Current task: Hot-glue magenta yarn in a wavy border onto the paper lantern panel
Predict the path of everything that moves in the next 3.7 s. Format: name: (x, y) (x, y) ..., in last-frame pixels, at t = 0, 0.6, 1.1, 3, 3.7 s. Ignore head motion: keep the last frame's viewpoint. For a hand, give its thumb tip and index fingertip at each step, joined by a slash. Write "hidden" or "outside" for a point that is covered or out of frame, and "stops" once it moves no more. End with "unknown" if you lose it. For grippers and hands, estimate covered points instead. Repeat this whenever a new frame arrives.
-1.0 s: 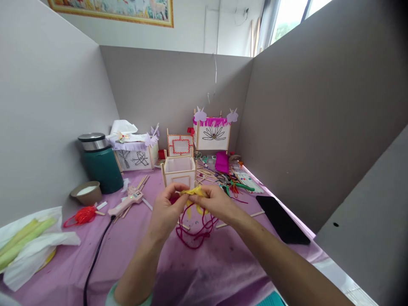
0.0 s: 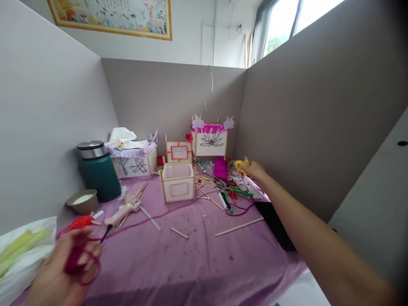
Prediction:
magenta yarn ball with loose strand: (76, 258) (156, 222) (160, 206) (170, 224) (171, 226)
yellow yarn bundle: (241, 165) (235, 185) stops
left hand: (74, 235)/(87, 234) (158, 224)/(161, 208) (163, 208)/(162, 196) (172, 232)/(169, 222) (172, 237)/(167, 228)
right hand: (242, 161)/(245, 159) (200, 194)/(198, 204) (170, 235)/(165, 243) (171, 237)/(175, 245) (172, 239)/(176, 247)

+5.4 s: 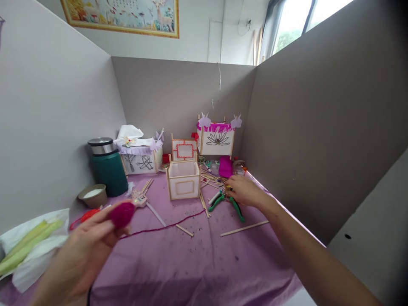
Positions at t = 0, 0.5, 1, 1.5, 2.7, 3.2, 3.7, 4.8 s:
magenta yarn ball with loose strand: (122, 214) (158, 223) (182, 246) (138, 213) (161, 190) (167, 189) (160, 179) (186, 160)
plain white paper lantern with stick frame: (184, 180) (184, 180) (184, 180) (184, 180) (184, 180) (183, 179) (186, 180) (186, 193)
left hand: (125, 218)/(127, 207) (165, 233)/(159, 221) (173, 243)/(173, 232) (146, 222)/(143, 195) (173, 188)/(167, 185) (172, 191)/(171, 197) (170, 177)/(166, 177) (186, 159)/(186, 166)
right hand: (222, 191)/(218, 186) (171, 234)/(174, 253) (184, 217)/(185, 234) (179, 223)/(183, 233) (208, 209)/(210, 204) (208, 195)/(210, 190) (204, 180)/(208, 188) (196, 161)/(197, 168)

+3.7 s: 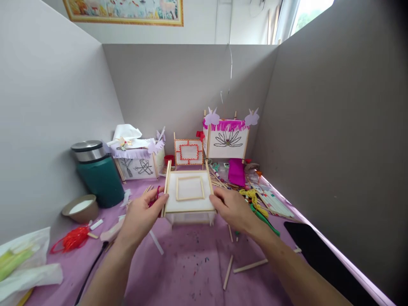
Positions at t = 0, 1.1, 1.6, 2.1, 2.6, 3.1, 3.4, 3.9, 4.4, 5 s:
magenta yarn ball with loose strand: (156, 194) (189, 172) (175, 182) (143, 170) (188, 171) (127, 164) (112, 185) (71, 241) outside (167, 200)
plain white paper lantern with stick frame: (189, 196) (190, 210) stops
pink hot glue gun: (115, 228) (115, 228) (115, 228) (115, 228) (115, 228) (115, 228) (115, 228) (123, 231) (99, 257) (231, 171)
left hand: (168, 193)/(165, 190) (189, 171)/(188, 179) (174, 170)/(174, 172) (157, 158)/(156, 148) (194, 168)/(193, 173) (119, 168)/(121, 173) (106, 219)/(102, 226) (99, 234)/(100, 236) outside (167, 204)/(169, 206)
right hand: (212, 196)/(217, 207) (202, 173)/(204, 182) (206, 172)/(202, 177) (212, 162)/(209, 166) (205, 165)/(201, 165) (122, 282)/(121, 287) (97, 242)/(101, 241) (98, 240)/(97, 240) outside (203, 195)/(203, 185)

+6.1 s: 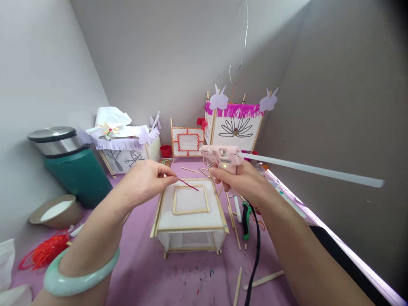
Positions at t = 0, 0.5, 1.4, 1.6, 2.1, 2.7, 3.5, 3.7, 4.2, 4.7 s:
magenta yarn ball with loose strand: (186, 183) (179, 172) (180, 167) (181, 167) (182, 169) (183, 170) (182, 171) (183, 171) (191, 179) (192, 182)
pink hot glue gun: (223, 158) (230, 175) (236, 175) (234, 174) (233, 176) (233, 176) (232, 176) (239, 173) (239, 174) (235, 174)
left hand: (178, 177)/(176, 183) (169, 169)/(166, 173) (172, 164)/(168, 171) (173, 164)/(168, 171) (175, 166)/(171, 174) (176, 168)/(172, 176) (175, 168)/(171, 176) (177, 169)/(173, 177) (184, 176)/(182, 183) (184, 180)/(181, 189)
right hand: (211, 170)/(218, 181) (218, 178)/(234, 204) (231, 173)/(229, 200) (228, 166)/(227, 199) (226, 166)/(227, 201) (227, 167)/(230, 202) (225, 169)/(230, 202) (233, 166)/(236, 199) (234, 165)/(235, 197) (229, 165)/(231, 197)

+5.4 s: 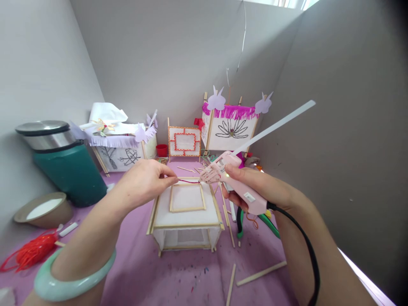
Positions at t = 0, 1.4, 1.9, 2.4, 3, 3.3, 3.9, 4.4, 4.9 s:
right hand: (224, 166)/(225, 197) (231, 163)/(230, 194) (225, 166)/(224, 197) (220, 165)/(224, 199) (223, 166)/(224, 199) (222, 165)/(223, 198) (222, 167)/(227, 200) (225, 167)/(225, 196) (226, 167)/(226, 197)

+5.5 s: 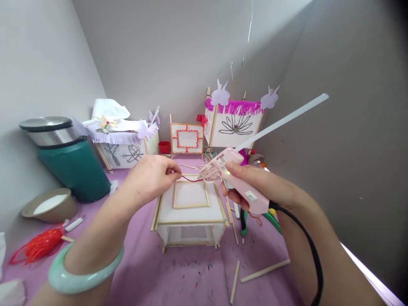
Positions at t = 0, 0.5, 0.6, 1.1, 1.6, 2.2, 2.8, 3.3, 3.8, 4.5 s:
left hand: (180, 173)/(179, 178) (183, 174)/(185, 177) (183, 173)/(186, 176) (182, 172)/(186, 175) (182, 172)/(186, 174) (181, 172)/(185, 175) (181, 173)/(185, 174) (182, 169)/(184, 171) (184, 166)/(186, 169) (187, 163)/(190, 165)
right hand: (224, 162)/(224, 196) (224, 163)/(223, 196) (223, 163)/(223, 197) (225, 164)/(225, 197) (223, 163)/(223, 197) (222, 164)/(224, 197) (221, 165)/(225, 199) (226, 163)/(235, 200) (224, 163)/(227, 197) (225, 163)/(228, 198)

